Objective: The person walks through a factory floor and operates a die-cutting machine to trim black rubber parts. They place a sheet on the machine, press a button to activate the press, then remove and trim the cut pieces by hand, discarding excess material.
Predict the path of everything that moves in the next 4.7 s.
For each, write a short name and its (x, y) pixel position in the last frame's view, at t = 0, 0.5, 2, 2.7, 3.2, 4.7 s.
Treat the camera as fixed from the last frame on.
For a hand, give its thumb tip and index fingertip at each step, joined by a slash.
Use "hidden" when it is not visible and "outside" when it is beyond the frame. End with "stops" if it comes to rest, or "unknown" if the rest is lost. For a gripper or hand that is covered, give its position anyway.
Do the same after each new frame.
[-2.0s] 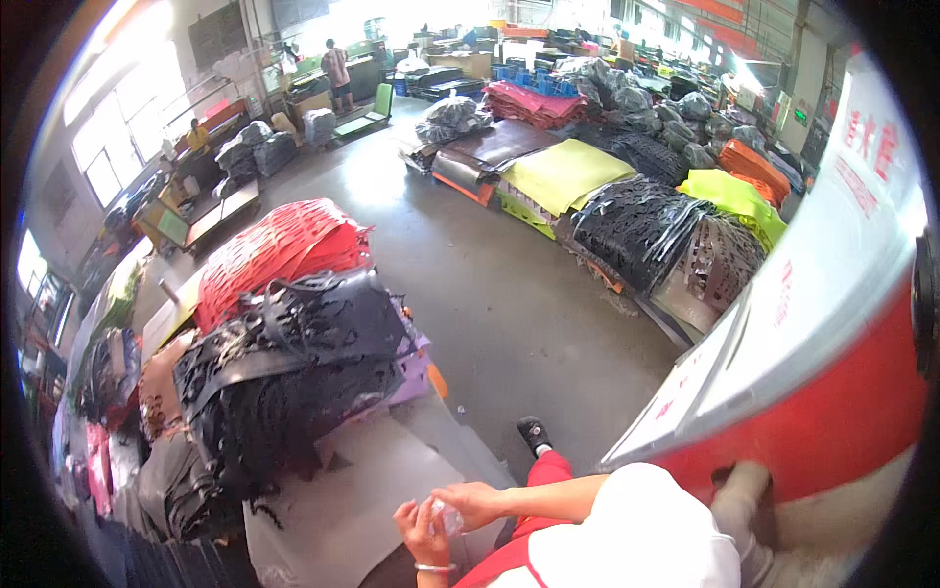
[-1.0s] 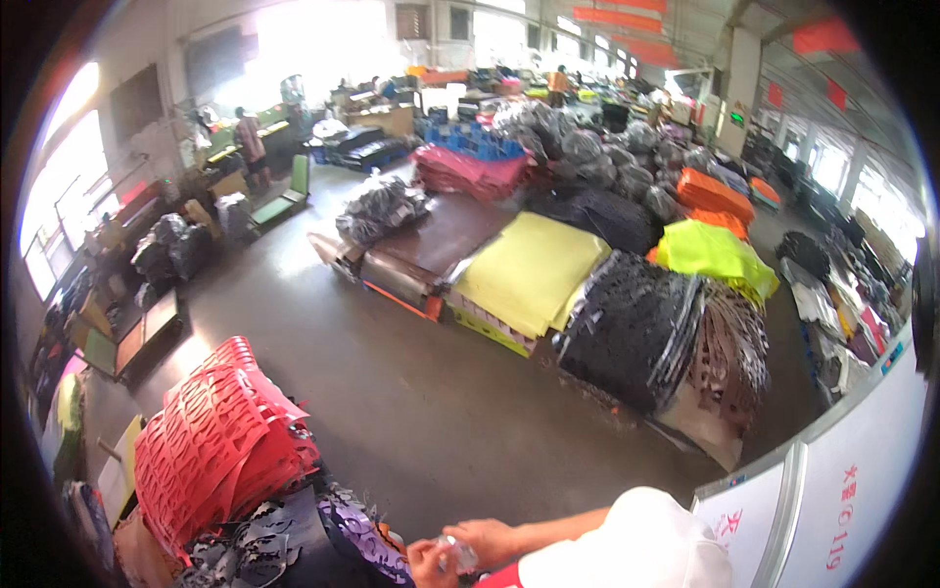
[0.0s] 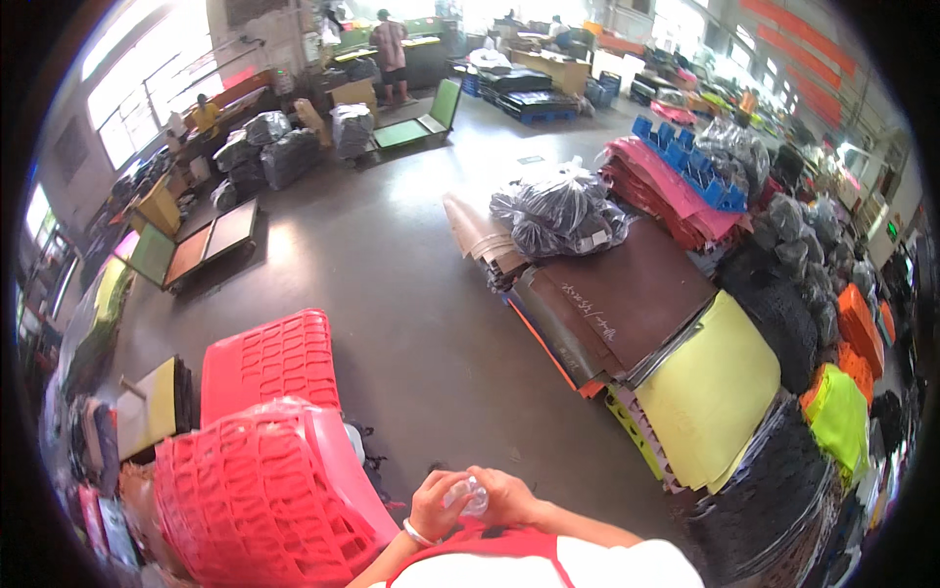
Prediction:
clear plastic water bottle: (467, 495) (410, 305) (466, 109) (547, 96) (582, 94) (671, 110)
left hand: (468, 493)/(464, 474) (411, 297)/(413, 275) (466, 106)/(473, 101) (548, 96)/(555, 94) (583, 96)/(586, 95) (672, 111)/(672, 110)
right hand: (467, 507)/(470, 473) (410, 325)/(414, 300) (461, 114)/(469, 112) (544, 99)/(553, 96) (589, 117)/(592, 123) (686, 130)/(686, 133)

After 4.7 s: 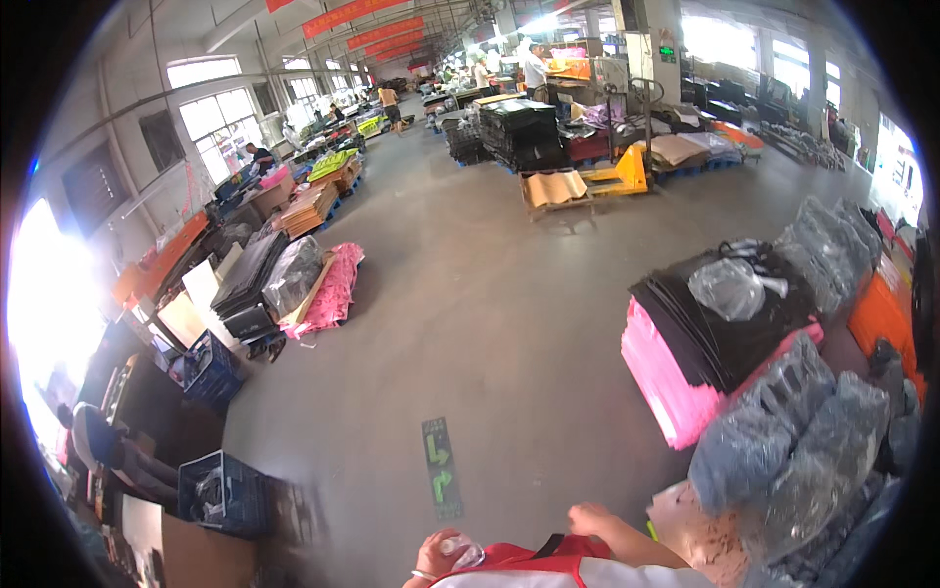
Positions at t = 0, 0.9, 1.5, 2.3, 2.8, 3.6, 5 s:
clear plastic water bottle: (463, 551) (446, 295) (429, 229) (407, 194) (408, 169) (406, 149) (407, 129)
left hand: (467, 551)/(457, 537) (453, 296)/(448, 289) (433, 229)/(430, 226) (411, 195)/(409, 193) (408, 171)/(406, 168) (407, 150)/(405, 149) (407, 129)/(405, 129)
right hand: (568, 528)/(573, 527) (537, 300)/(541, 304) (510, 251)/(519, 254) (423, 102)/(408, 102) (424, 98)/(413, 94) (429, 136)/(434, 135) (413, 85)/(413, 86)

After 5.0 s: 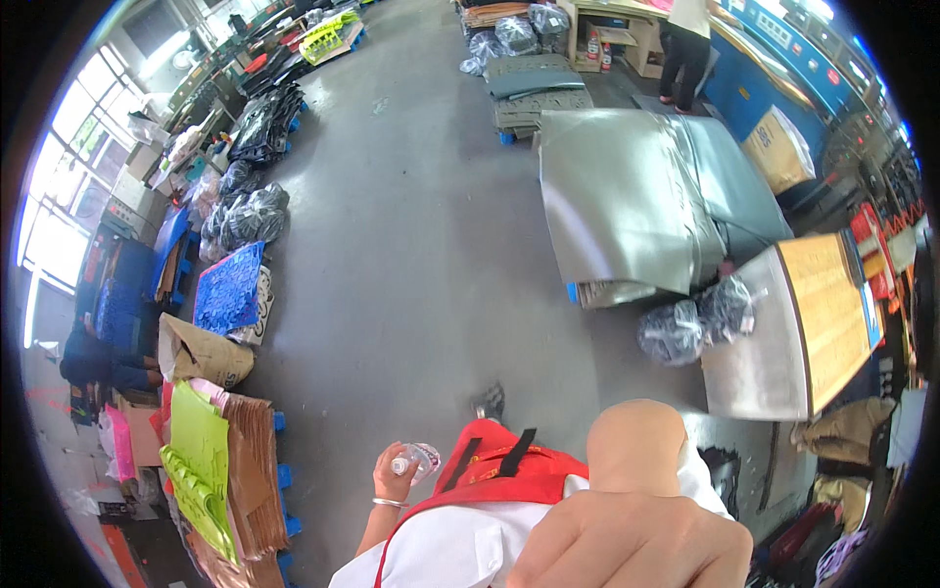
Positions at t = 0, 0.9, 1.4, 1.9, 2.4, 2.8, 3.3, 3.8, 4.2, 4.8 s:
clear plastic water bottle: (416, 462) (393, 198) (377, 127) (368, 89) (345, 74) (332, 64) (308, 60) (290, 62) (277, 64) (252, 81)
left hand: (419, 465)/(404, 451) (397, 191)/(390, 184) (382, 120)/(375, 116) (370, 83)/(364, 82) (348, 68)/(342, 67) (334, 60)/(329, 59) (309, 59)/(304, 57) (291, 61)/(287, 61) (277, 62)/(273, 64) (253, 78)/(249, 81)
right hand: outside (451, 24)/(453, 31) (415, 55)/(417, 53) (411, 43)/(412, 41) (379, 38)/(381, 38) (344, 17)/(342, 19) outside (282, 3)/(282, 3) unknown

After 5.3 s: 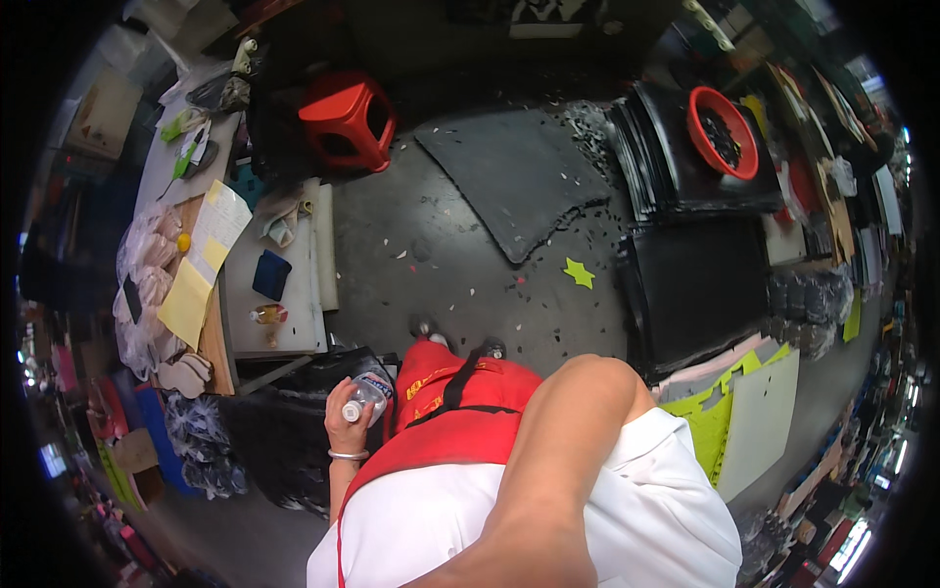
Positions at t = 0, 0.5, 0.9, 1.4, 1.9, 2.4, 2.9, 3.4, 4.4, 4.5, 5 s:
clear plastic water bottle: (367, 397) (300, 289) (274, 232) (177, 167) (153, 192) (155, 215) (157, 120) (157, 120) hidden hidden hidden
left hand: (370, 404)/(353, 388) (300, 292)/(285, 277) (269, 232)/(257, 217) (158, 179)/(151, 175) (142, 191)/(138, 201) (140, 213)/(132, 234) (134, 123)/(121, 130) outside outside outside outside

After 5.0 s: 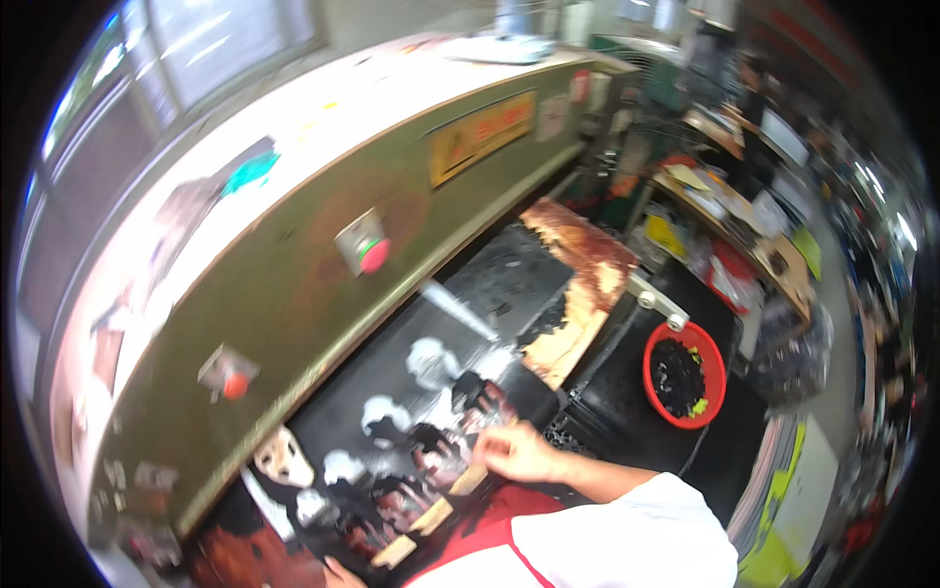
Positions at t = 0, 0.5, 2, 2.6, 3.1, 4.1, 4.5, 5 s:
cream perforated cutting die: (276, 450) (276, 450) (549, 312) (344, 363) (313, 397) hidden hidden (299, 381)
black rubber sheet with cutouts: (404, 412) (360, 409) (364, 421) (359, 413) (359, 413) (337, 393) (346, 378) (361, 399)
red-brown sliding cutting board: (404, 419) (330, 454) (365, 452) (365, 452) (365, 452) (337, 412) (348, 391) (343, 423)
left hand: (329, 559)/(332, 562) (337, 562)/(342, 568) (308, 557)/(312, 565) (305, 475)/(300, 479) (276, 460)/(286, 468) (258, 462)/(263, 475) (254, 471)/(263, 479) (299, 513)/(306, 523)
right hand: (478, 457)/(480, 455) (325, 472)/(308, 411) (596, 325)/(555, 317) (382, 434)/(381, 378) (345, 444)/(324, 404) (336, 252)/(365, 205) (429, 285)/(440, 292) (319, 403)/(301, 354)

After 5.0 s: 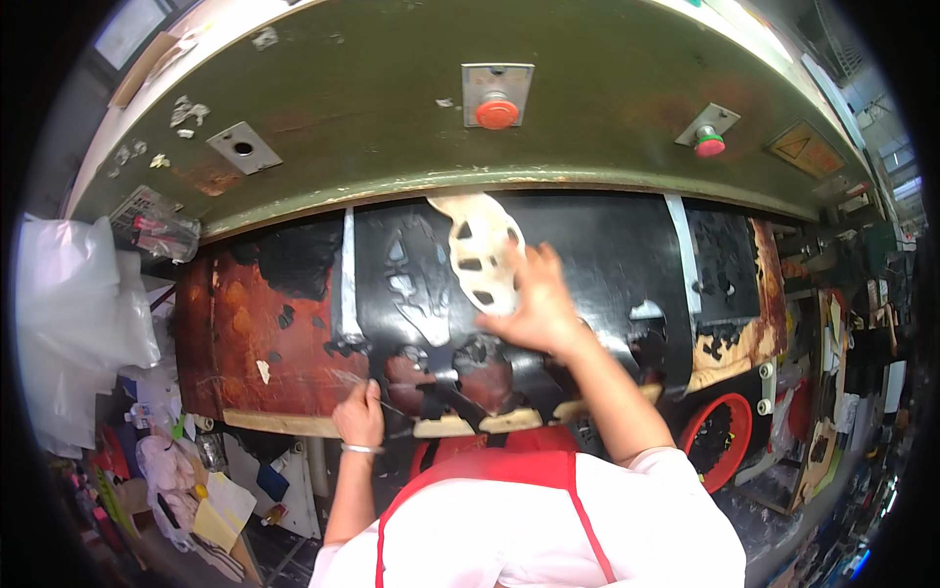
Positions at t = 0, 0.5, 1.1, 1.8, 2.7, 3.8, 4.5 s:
cream perforated cutting die: (479, 247) (548, 285) (554, 260) (540, 220) (540, 220) (674, 308) (603, 217)
black rubber sheet with cutouts: (517, 301) (512, 315) (513, 317) (495, 282) (505, 288) (504, 318) (506, 291)
red-brown sliding cutting board: (485, 316) (478, 339) (478, 339) (487, 288) (497, 300) (500, 354) (503, 296)
left hand: (372, 386)/(368, 394) (389, 452)/(381, 468) (381, 435)/(378, 449) (355, 308)/(353, 325) (346, 361)/(350, 370) (372, 452)/(384, 461) (359, 326)/(367, 341)
right hand: (505, 308)/(527, 241) (555, 361)/(580, 310) (553, 331)/(584, 290) (653, 126)/(722, 146) (680, 307)/(690, 298) (649, 375)/(690, 359) (680, 135)/(736, 145)

